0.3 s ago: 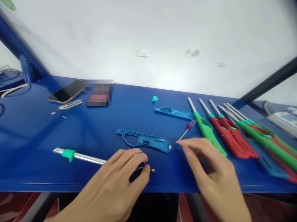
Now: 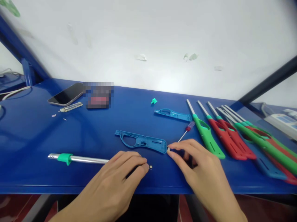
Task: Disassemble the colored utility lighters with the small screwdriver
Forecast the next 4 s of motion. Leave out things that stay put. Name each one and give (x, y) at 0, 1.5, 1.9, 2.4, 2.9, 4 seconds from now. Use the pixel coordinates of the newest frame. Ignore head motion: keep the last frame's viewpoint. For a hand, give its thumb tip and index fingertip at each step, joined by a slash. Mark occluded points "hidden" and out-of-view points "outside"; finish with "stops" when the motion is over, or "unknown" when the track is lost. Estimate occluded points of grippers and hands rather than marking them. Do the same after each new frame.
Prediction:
left hand: (129, 173)/(151, 168) (143, 171)/(150, 177) (142, 171)/(151, 176) (140, 171)/(152, 176) (142, 174)/(152, 174) (140, 180)/(150, 177)
right hand: (170, 151)/(168, 149) (152, 182)/(150, 184) (156, 183)/(147, 182) (156, 181)/(151, 181) (163, 178)/(151, 178) (159, 175)/(157, 179)

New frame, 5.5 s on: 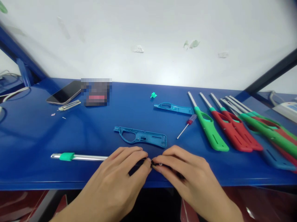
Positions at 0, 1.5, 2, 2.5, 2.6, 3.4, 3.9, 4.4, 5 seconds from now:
metal lighter barrel with green collar, wires and igniter: (99, 158) (94, 167) (95, 167) (94, 170) stops
small white plastic cap: (161, 165) (158, 168) (158, 170) (158, 170) (158, 170) (158, 170) (158, 170) (159, 167) (160, 163)
left hand: (141, 166)/(153, 167) (139, 171)/(151, 169) (140, 174)/(153, 168) (138, 177)/(154, 170) (140, 179)/(155, 171) (141, 172)/(154, 174) (139, 172)/(154, 175) (140, 170)/(155, 174) (144, 169)/(153, 165)
right hand: (158, 164)/(152, 165) (155, 171)/(160, 170) (154, 172)/(161, 175) (154, 172)/(161, 173) (155, 172)/(161, 174) (155, 172)/(161, 175) (156, 170)/(160, 175) (157, 170)/(159, 173) (160, 165)/(154, 164)

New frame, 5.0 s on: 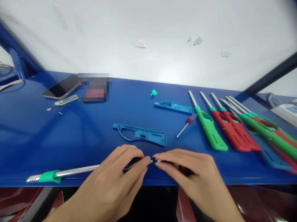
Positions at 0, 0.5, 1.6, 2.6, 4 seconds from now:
small white plastic cap: (159, 162) (158, 162) (159, 164) (161, 173) (159, 178)
left hand: (144, 168)/(152, 163) (143, 168)/(149, 166) (144, 169)/(152, 169) (142, 176)/(153, 174) (137, 180)/(153, 177)
right hand: (159, 163)/(153, 162) (158, 163)/(155, 164) (158, 165)/(157, 167) (158, 172)/(157, 175) (156, 178)/(156, 185)

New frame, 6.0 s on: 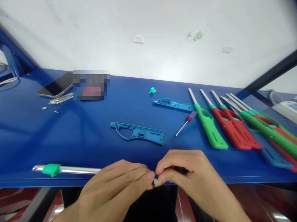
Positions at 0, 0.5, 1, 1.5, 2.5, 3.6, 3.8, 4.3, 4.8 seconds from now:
metal lighter barrel with green collar, wires and igniter: (94, 171) (86, 171) (111, 164) (117, 160) (122, 163) (118, 130) (116, 126) (112, 128) (109, 139)
blue lighter casing half, open side up: (140, 133) (140, 133) (140, 133) (140, 133) (140, 133) (140, 133) (137, 134) (138, 138) (141, 146)
small white plastic cap: (156, 181) (154, 169) hidden hidden (165, 164) (161, 142) (153, 134) (151, 140) (155, 146)
right hand: (156, 174)/(154, 185) (152, 169)/(153, 173) (155, 159)/(155, 168) (153, 166)/(151, 155) (153, 168)/(154, 162) (151, 145)/(147, 144) (147, 136)/(144, 134) (147, 140)/(145, 138) (153, 148)/(150, 146)

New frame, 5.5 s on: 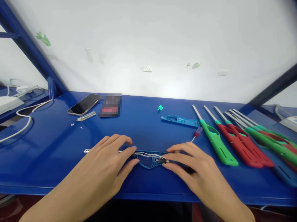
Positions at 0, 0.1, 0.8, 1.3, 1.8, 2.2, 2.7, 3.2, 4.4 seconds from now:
metal lighter barrel with green collar, wires and igniter: (123, 152) (131, 152) (114, 149) (116, 148) stops
blue lighter casing half, open side up: (155, 159) (156, 159) (161, 156) stops
left hand: (135, 158)/(141, 152) (140, 157)/(150, 154) (157, 156)/(158, 160) (158, 157)/(160, 161) (158, 157)/(165, 157) (152, 156)/(165, 160) (158, 155)/(162, 159) (160, 156)/(162, 159) (153, 156)/(162, 162)
right hand: (167, 162)/(161, 161) (167, 161)/(161, 160) (167, 162)/(163, 161) (167, 162)/(162, 160) (167, 160)/(165, 164) (168, 160)/(167, 166) (168, 160)/(165, 164) (167, 161)/(163, 163) (167, 162)/(162, 161)

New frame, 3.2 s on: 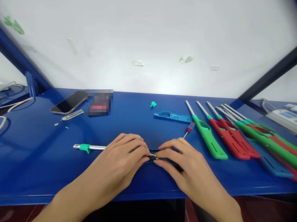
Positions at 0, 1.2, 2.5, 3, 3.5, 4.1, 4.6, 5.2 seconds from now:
metal lighter barrel with green collar, wires and igniter: (103, 148) (103, 146) (98, 148) (100, 147) (103, 149) (114, 150) (114, 149) (122, 153)
blue lighter casing half, open side up: (154, 155) (152, 155) (152, 155) (151, 155) (151, 155) (149, 155) (146, 157) (142, 159)
left hand: (149, 155)/(152, 158) (143, 155)/(152, 160) (135, 157)/(147, 161) (135, 157)/(148, 161) (142, 158)/(150, 163) (118, 151)/(128, 143) (120, 149)/(124, 155) (117, 149)/(121, 157)
right hand: (158, 160)/(154, 161) (158, 160)/(153, 159) (158, 161)/(153, 159) (158, 160)/(153, 159) (159, 160)/(152, 156) (159, 161)/(152, 159) (144, 165)/(142, 151) (144, 158)/(137, 157)

